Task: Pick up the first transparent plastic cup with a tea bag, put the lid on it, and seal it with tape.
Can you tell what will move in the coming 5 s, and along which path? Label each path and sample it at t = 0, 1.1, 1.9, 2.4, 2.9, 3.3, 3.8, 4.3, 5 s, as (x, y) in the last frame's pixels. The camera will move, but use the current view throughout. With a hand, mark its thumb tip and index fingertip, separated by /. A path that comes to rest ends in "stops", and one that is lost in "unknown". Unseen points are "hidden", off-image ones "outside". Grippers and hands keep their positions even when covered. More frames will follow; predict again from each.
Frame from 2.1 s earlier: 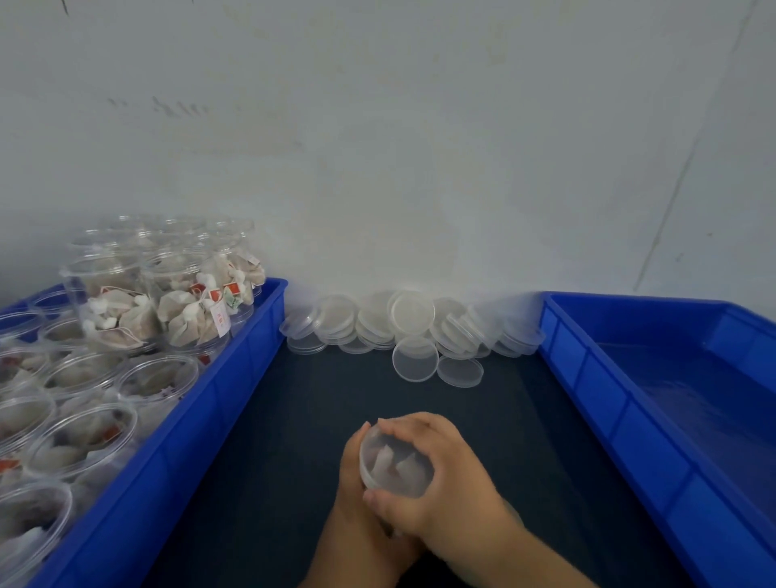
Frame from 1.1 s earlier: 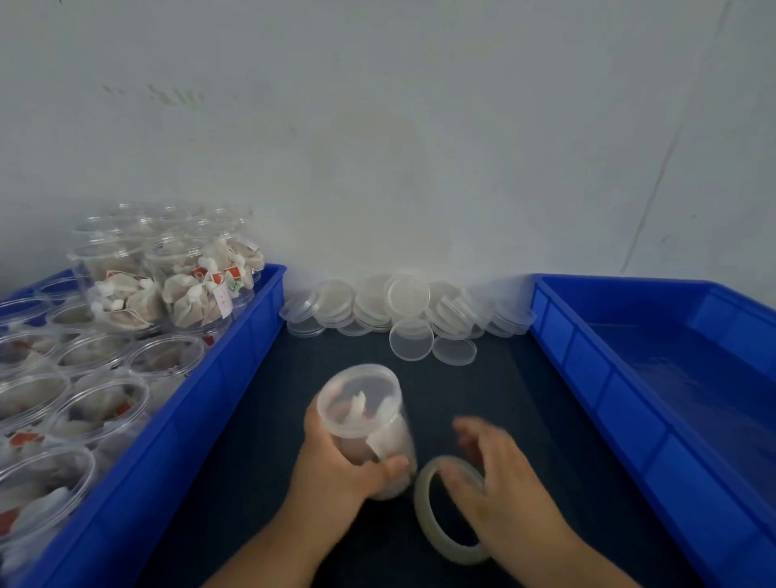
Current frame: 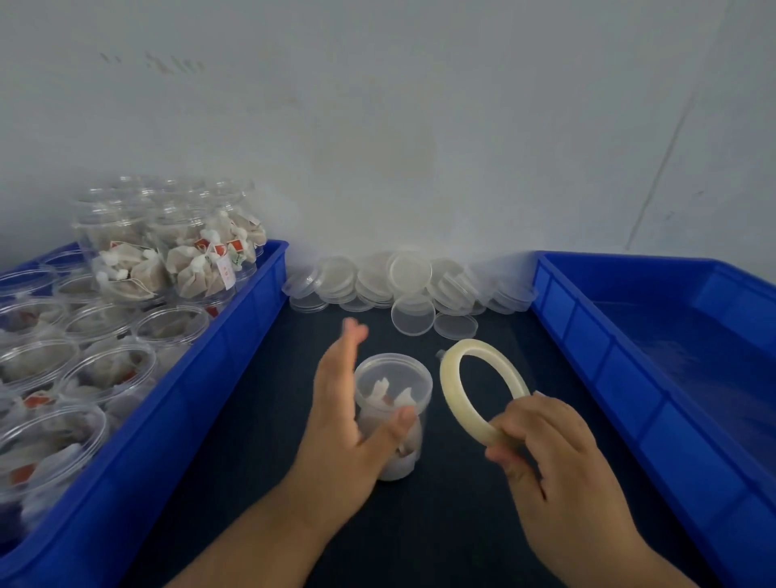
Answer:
clear plastic cup with tea bags: (393, 424) (391, 423) (388, 412) (394, 435) (398, 458) (390, 475) (382, 501) (401, 520) (397, 517)
translucent round lid: (393, 382) (393, 384) (386, 363) (391, 358) (404, 375) (399, 395) (385, 403) (404, 412) (400, 413)
roll of clear tape: (485, 393) (478, 432) (476, 380) (487, 371) (502, 385) (505, 412) (495, 464) (521, 447) (516, 465)
left hand: (422, 407)/(361, 315) (455, 476)/(452, 472) (432, 413)/(351, 321) (440, 431)/(373, 335) (467, 457)/(397, 353) (471, 470)/(387, 369) (408, 424)/(376, 373) (422, 429)/(391, 383) (421, 419)/(421, 397)
right hand: (481, 438)/(482, 441) (452, 459)/(421, 416) (444, 400)/(437, 401) (453, 394)/(452, 393) (463, 399)/(463, 394) (440, 417)/(450, 419) (496, 436)/(459, 355) (478, 419)/(476, 366) (493, 429)/(472, 377)

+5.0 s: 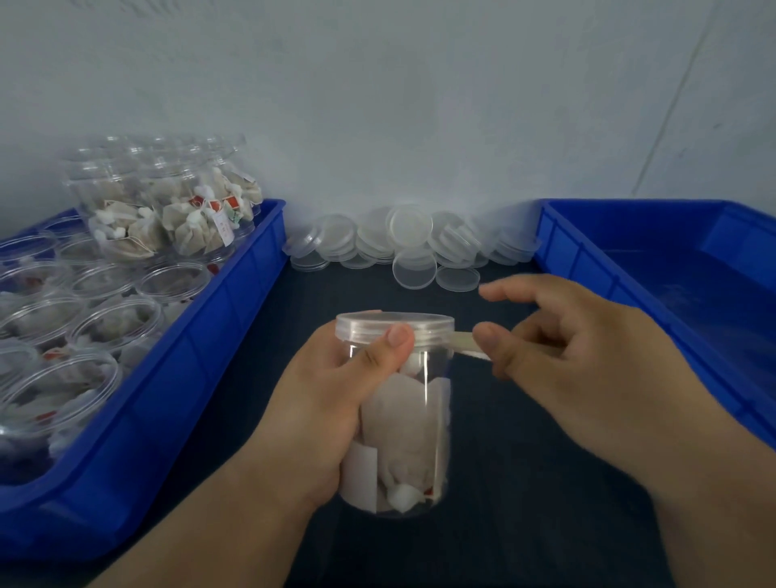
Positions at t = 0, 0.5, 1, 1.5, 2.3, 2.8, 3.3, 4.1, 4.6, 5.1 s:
clear plastic cup with tea bags: (395, 422) (412, 444) (420, 425) (414, 437) (413, 432) (394, 421) (411, 450) (404, 430) (417, 445) (402, 438)
translucent round lid: (395, 326) (408, 336) (412, 329) (409, 330) (414, 336) (388, 333) (409, 343) (399, 337) (420, 342) (408, 342)
roll of clear tape: (504, 347) (522, 344) (517, 338) (521, 339) (517, 355) (520, 344) (501, 335) (516, 347) (523, 356) (507, 363)
left hand: (416, 331)/(418, 319) (406, 342)/(447, 355) (456, 399)/(386, 284) (429, 344)/(449, 342) (451, 358)/(464, 309) (405, 330)/(401, 324) (402, 365)/(433, 348) (416, 350)/(430, 351) (410, 376)/(444, 344) (430, 379)/(435, 350)
right hand: (487, 337)/(468, 298) (482, 339)/(475, 300) (462, 343)/(460, 300) (519, 335)/(485, 271) (475, 365)/(453, 298) (498, 339)/(482, 282) (471, 331)/(464, 268) (492, 352)/(494, 324) (486, 360)/(473, 320) (472, 370)/(477, 348)

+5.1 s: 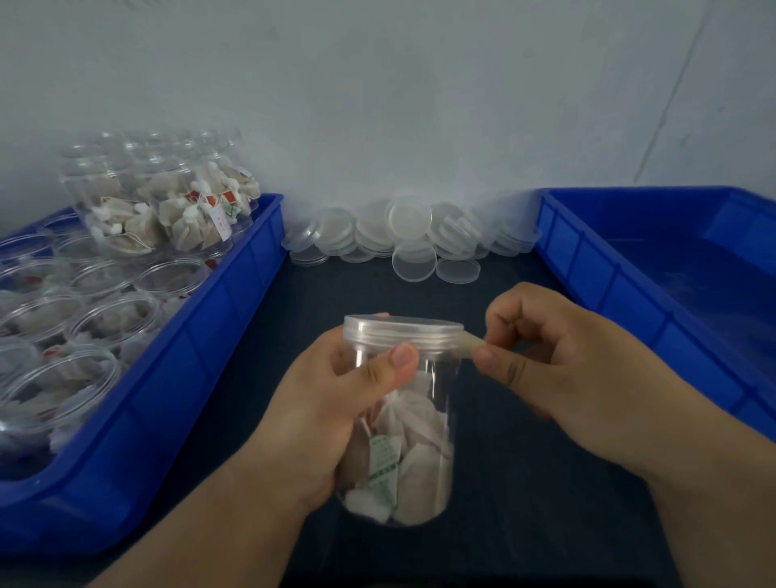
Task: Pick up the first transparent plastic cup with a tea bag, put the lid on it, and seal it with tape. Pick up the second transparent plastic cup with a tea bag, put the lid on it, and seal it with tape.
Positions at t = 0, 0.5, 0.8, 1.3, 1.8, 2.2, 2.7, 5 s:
clear plastic cup with tea bags: (399, 427) (412, 431) (419, 432) (405, 446) (400, 445) (378, 403) (392, 374) (581, 207)
translucent round lid: (404, 331) (417, 332) (411, 344) (398, 361) (401, 369) (381, 333) (359, 283) (579, 193)
roll of clear tape: (504, 350) (517, 341) (505, 332) (484, 354) (486, 374) (465, 331) (483, 355) hidden
clear plastic cup with tea bags and label: (188, 209) (188, 209) (188, 209) (188, 209) (188, 209) (188, 209) (188, 209) (211, 166)
left hand: (427, 368)/(432, 339) (430, 377)/(425, 333) (444, 387)/(395, 300) (463, 401)/(406, 331) (454, 421)/(412, 354) (428, 385)/(390, 320) (402, 308)/(382, 278) (220, 164)/(159, 137)
right hand: (469, 358)/(475, 337) (489, 349)/(457, 338) (469, 356)/(467, 366) (437, 395)/(438, 394) (450, 400)/(451, 408) (425, 341)/(426, 348) (446, 350)/(438, 298) (562, 200)/(598, 199)

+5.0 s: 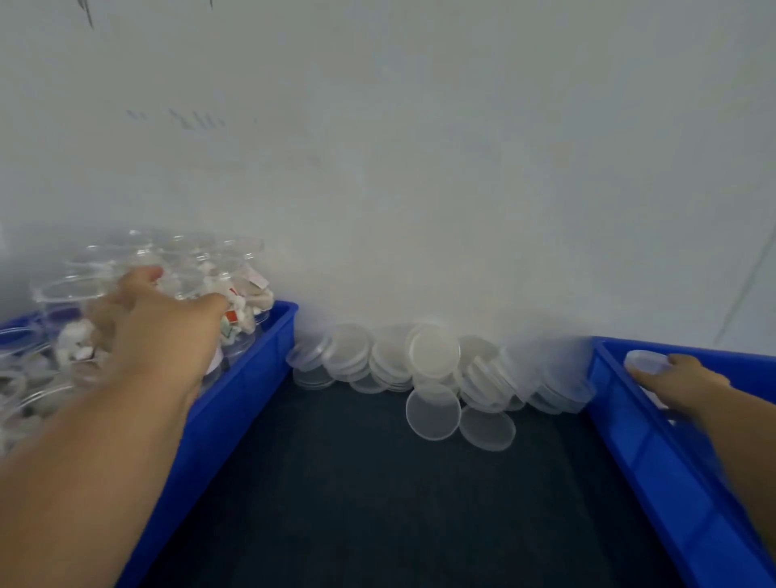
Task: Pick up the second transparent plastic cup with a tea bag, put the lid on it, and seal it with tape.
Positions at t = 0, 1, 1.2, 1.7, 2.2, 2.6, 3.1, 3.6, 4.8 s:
clear plastic cup with tea bags and label: (184, 321) (220, 284) (346, 521) (386, 580) outside outside outside outside outside
translucent round lid: (487, 428) (487, 428) (487, 428) (485, 441) (461, 508) (420, 564) (428, 563) (420, 567) outside
left hand: (213, 300)/(155, 263) (239, 354)/(183, 321) (368, 580)/(331, 553) outside/(406, 566) outside/(367, 507) outside/(414, 554) outside/(412, 548) outside/(413, 561) outside/(397, 579)
right hand: (625, 365)/(672, 367) (540, 368)/(526, 351) (489, 447)/(482, 421) (494, 463)/(491, 452) (485, 503)/(489, 466) outside/(401, 529) outside/(393, 586) outside/(385, 517) outside/(384, 545)

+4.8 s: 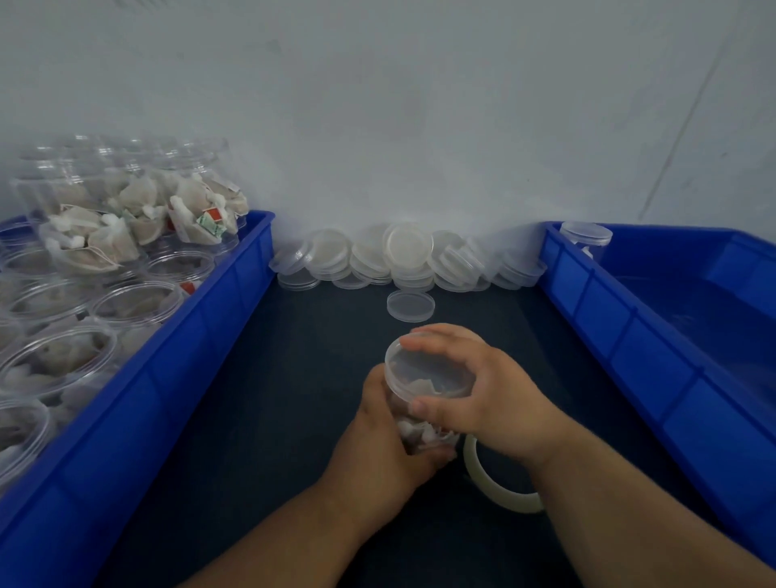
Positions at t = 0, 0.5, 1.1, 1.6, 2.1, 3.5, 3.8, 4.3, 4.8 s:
roll of clear tape: (509, 467) (509, 467) (529, 382) (510, 412) (542, 451) (550, 361) (557, 364) (557, 412) (565, 405)
clear plastic cup with tea bags and label: (426, 410) (398, 370) (417, 433) (428, 465) (428, 465) (446, 497) (454, 525) (450, 571) (444, 582)
translucent round lid: (429, 369) (393, 329) (422, 387) (433, 416) (433, 416) (438, 402) (452, 421) (455, 464) (440, 455)
left hand: (458, 453)/(410, 365) (438, 424)/(372, 352) (459, 441)/(334, 325) (513, 515)/(496, 426) (488, 515)/(478, 509) (500, 489)/(423, 355) (528, 528)/(435, 383) outside/(440, 425) (501, 509)/(419, 404)
right hand: (405, 409)/(398, 343) (484, 391)/(488, 362) (546, 472)/(563, 478) (525, 544)/(523, 512) (496, 561)/(512, 463) (533, 466)/(517, 445) (539, 477)/(523, 456) (518, 508)/(519, 479) (560, 482)/(524, 397)

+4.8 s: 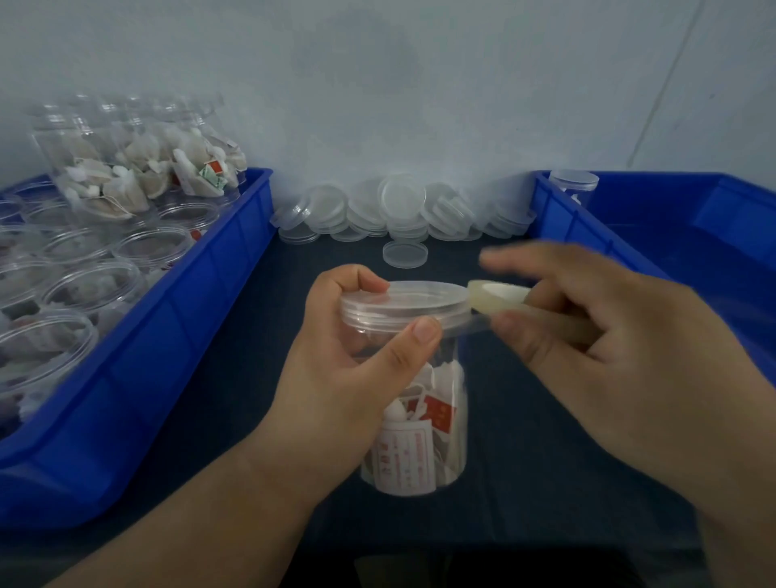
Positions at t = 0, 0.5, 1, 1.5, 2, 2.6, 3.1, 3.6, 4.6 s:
roll of clear tape: (531, 312) (571, 281) (530, 306) (530, 315) (523, 332) (538, 328) (550, 344) (528, 343) (554, 329)
clear plastic cup with tea bags and label: (411, 398) (410, 384) (418, 395) (414, 396) (409, 406) (418, 424) (423, 440) (409, 415) (427, 434)
translucent round lid: (406, 304) (394, 290) (416, 307) (411, 308) (408, 312) (415, 321) (434, 336) (408, 313) (431, 323)
left hand: (445, 323)/(394, 281) (405, 301)/(383, 279) (490, 370)/(406, 274) (480, 347)/(400, 277) (467, 323)/(403, 279) (445, 343)/(413, 314) (454, 368)/(416, 292) (423, 324)/(402, 283) (430, 359)/(409, 289)
right hand: (492, 311)/(472, 261) (537, 278)/(517, 277) (462, 321)/(474, 333) (469, 333)/(472, 344) (512, 311)/(475, 253) (492, 327)/(498, 323) (502, 356)/(473, 307) (550, 308)/(504, 297) (513, 338)/(499, 318)

